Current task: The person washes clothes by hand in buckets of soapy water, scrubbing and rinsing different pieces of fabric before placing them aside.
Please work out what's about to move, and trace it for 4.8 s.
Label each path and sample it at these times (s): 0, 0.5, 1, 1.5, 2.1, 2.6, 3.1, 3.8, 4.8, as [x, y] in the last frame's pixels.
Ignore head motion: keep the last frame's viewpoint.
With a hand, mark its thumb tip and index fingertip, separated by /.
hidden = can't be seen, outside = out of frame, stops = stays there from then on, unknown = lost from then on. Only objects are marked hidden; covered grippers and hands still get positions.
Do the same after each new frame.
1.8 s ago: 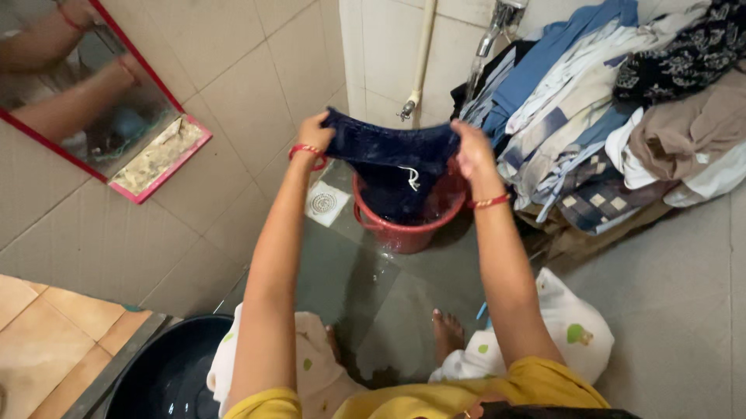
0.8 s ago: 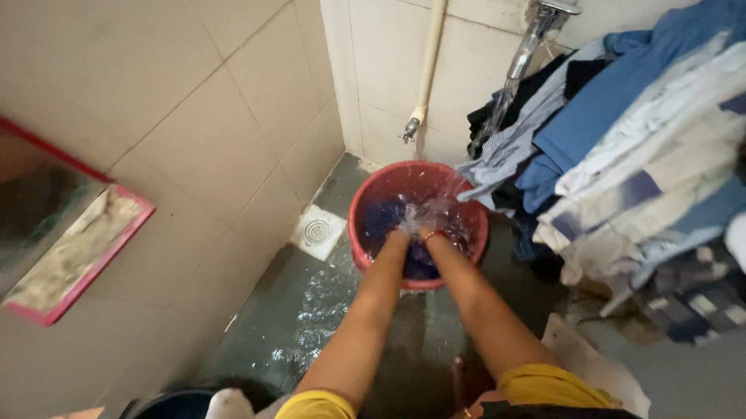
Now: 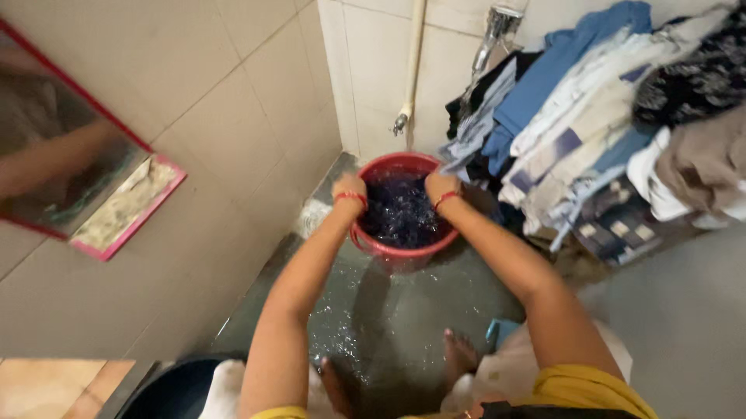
navy blue drawstring garment: [399, 209] [405, 179] [413, 171] [412, 260] [403, 224] [401, 161] [418, 111] [399, 235] [429, 112]
left hand: [358, 191]/[356, 189] [367, 115]/[362, 112] [346, 143]/[349, 121] [406, 258]/[402, 243] [377, 216]/[371, 212] [415, 151]/[359, 99] [425, 182]/[407, 152] [412, 243]/[418, 233] [456, 8]/outside
right hand: [435, 178]/[437, 175] [460, 106]/[459, 93] [460, 111]/[477, 53] [410, 253]/[414, 231] [415, 213]/[414, 190] [398, 67]/[399, 55] [413, 66]/[415, 49] [420, 237]/[426, 229] [459, 173]/[457, 171]

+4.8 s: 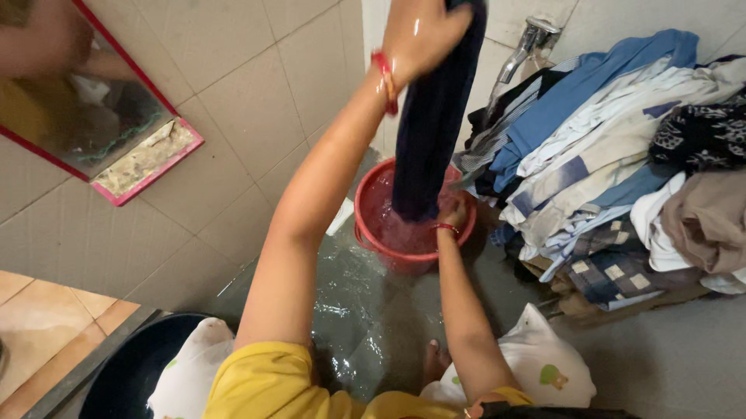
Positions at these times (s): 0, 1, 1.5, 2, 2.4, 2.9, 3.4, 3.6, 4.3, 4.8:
navy blue drawstring garment: [431, 122] [420, 199] [406, 154] [367, 193] [387, 198] [370, 199] [400, 176] [396, 176] [382, 206] [140, 357]
left hand: [458, 25]/[462, 4] [423, 181]/[429, 167] [364, 159]/[373, 124] [348, 171]/[373, 166] [363, 182]/[379, 179] [364, 170]/[374, 165] [401, 225]/[412, 207] [411, 229]/[422, 220] [383, 250]/[396, 244] [160, 314]/[163, 307]
right hand: [457, 189]/[456, 187] [401, 217]/[428, 183] [433, 157]/[450, 151] [350, 198]/[335, 196] [387, 190]/[398, 177] [357, 234]/[379, 194] [412, 135]/[396, 148] [379, 152]/[378, 155] [368, 189]/[368, 188] [258, 261]/[260, 275]

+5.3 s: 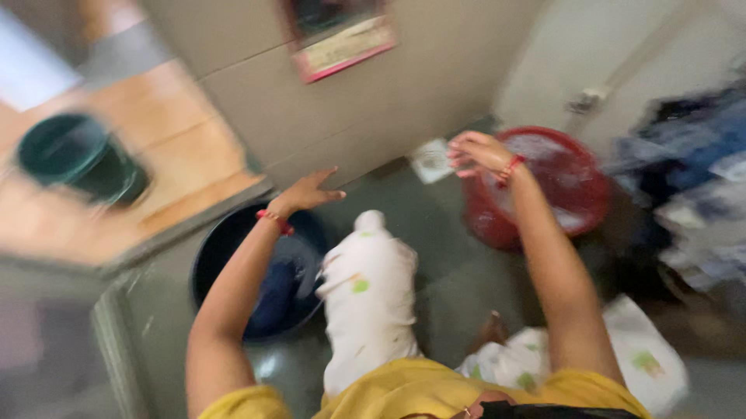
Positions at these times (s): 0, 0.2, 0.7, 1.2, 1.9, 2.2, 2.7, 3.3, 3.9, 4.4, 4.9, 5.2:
black garment with white print: outside outside outside outside [602, 130] [590, 163] [537, 167] [615, 123] [594, 118] [569, 161] [562, 152] [592, 143]
left hand: [342, 199]/[335, 170] [480, 155]/[493, 127] [536, 187]/[552, 175] [580, 149]/[587, 100] [537, 97]/[535, 95] [555, 149]/[560, 137] [521, 149]/[527, 144] [551, 133]/[556, 121] [558, 94]/[551, 96] [566, 95]/[554, 91] [571, 135]/[570, 123] [562, 143]/[559, 128]
right hand: [458, 143]/[454, 145] [610, 119]/[626, 112] unknown

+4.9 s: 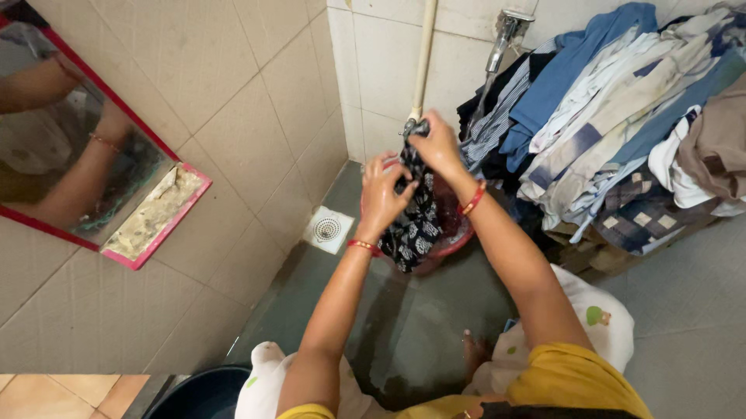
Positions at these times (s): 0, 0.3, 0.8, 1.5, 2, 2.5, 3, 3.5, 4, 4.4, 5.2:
black garment with white print: [414, 209] [430, 191] [405, 227] [430, 249] [421, 241] [436, 120] [414, 217] [431, 298] [420, 245] outside [442, 123]
left hand: [411, 185]/[403, 176] [411, 191]/[399, 179] [363, 204]/[365, 193] [410, 219]/[401, 212] [398, 199]/[390, 199] [377, 57]/[393, 32] [397, 208]/[395, 182] [413, 286]/[409, 269] [400, 261]/[390, 235] outside [405, 152]/[414, 116]
right hand: [414, 138]/[418, 124] [452, 125]/[457, 105] [459, 198]/[450, 199] [415, 225]/[418, 220] [419, 215]/[421, 214] [490, 38]/[491, 27] [431, 200]/[426, 185] [430, 278]/[428, 267] [443, 253]/[440, 228] outside [486, 139]/[469, 93]

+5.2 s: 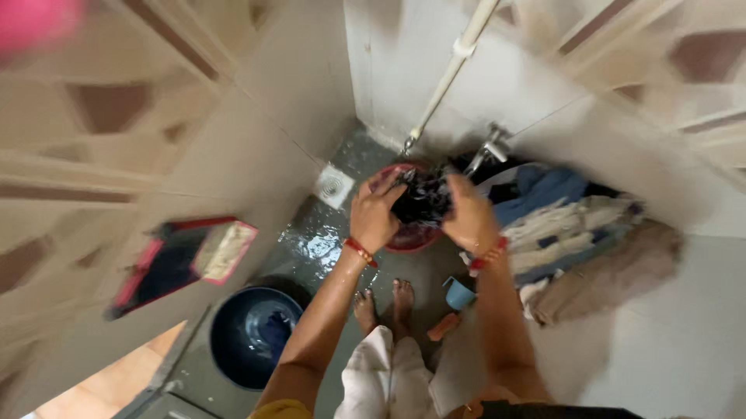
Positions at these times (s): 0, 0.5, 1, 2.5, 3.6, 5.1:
black garment with white print: [422, 198] [403, 240] [404, 229] [389, 203] [405, 206] hidden
left hand: [389, 217]/[403, 188] [396, 264]/[400, 253] [388, 241]/[386, 219] [387, 223]/[390, 201] [408, 208]/[408, 189] [385, 252]/[387, 246]
right hand: [450, 217]/[451, 175] [405, 238]/[407, 222] [424, 237]/[428, 217] [404, 228]/[403, 207] [403, 205]/[403, 197] [404, 246]/[402, 238]

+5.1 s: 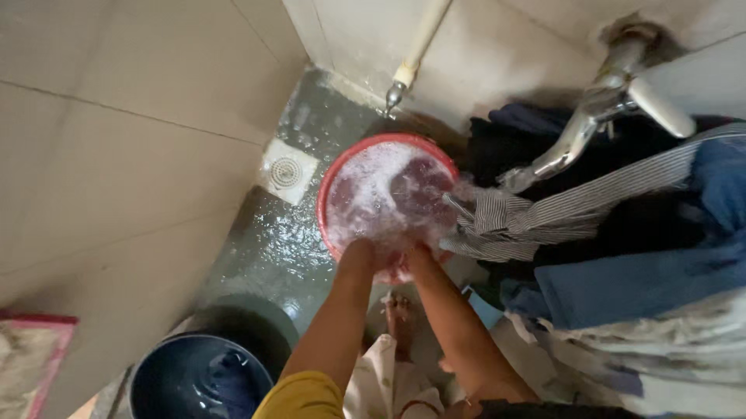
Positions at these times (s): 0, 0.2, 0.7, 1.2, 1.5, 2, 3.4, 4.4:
black garment with white print: hidden hidden [452, 282] [338, 285] [382, 290] [414, 308] [413, 241] outside
left hand: [381, 255]/[383, 245] [386, 247]/[388, 235] outside [246, 344]/[243, 316] [336, 253]/[401, 261] [392, 248]/[416, 239] [449, 266]/[426, 220] outside
right hand: [405, 245]/[402, 233] [407, 246]/[406, 233] [397, 262]/[407, 240] [403, 255]/[424, 221] [358, 377]/[351, 346] [443, 416]/[461, 350] [391, 218]/[403, 198] outside

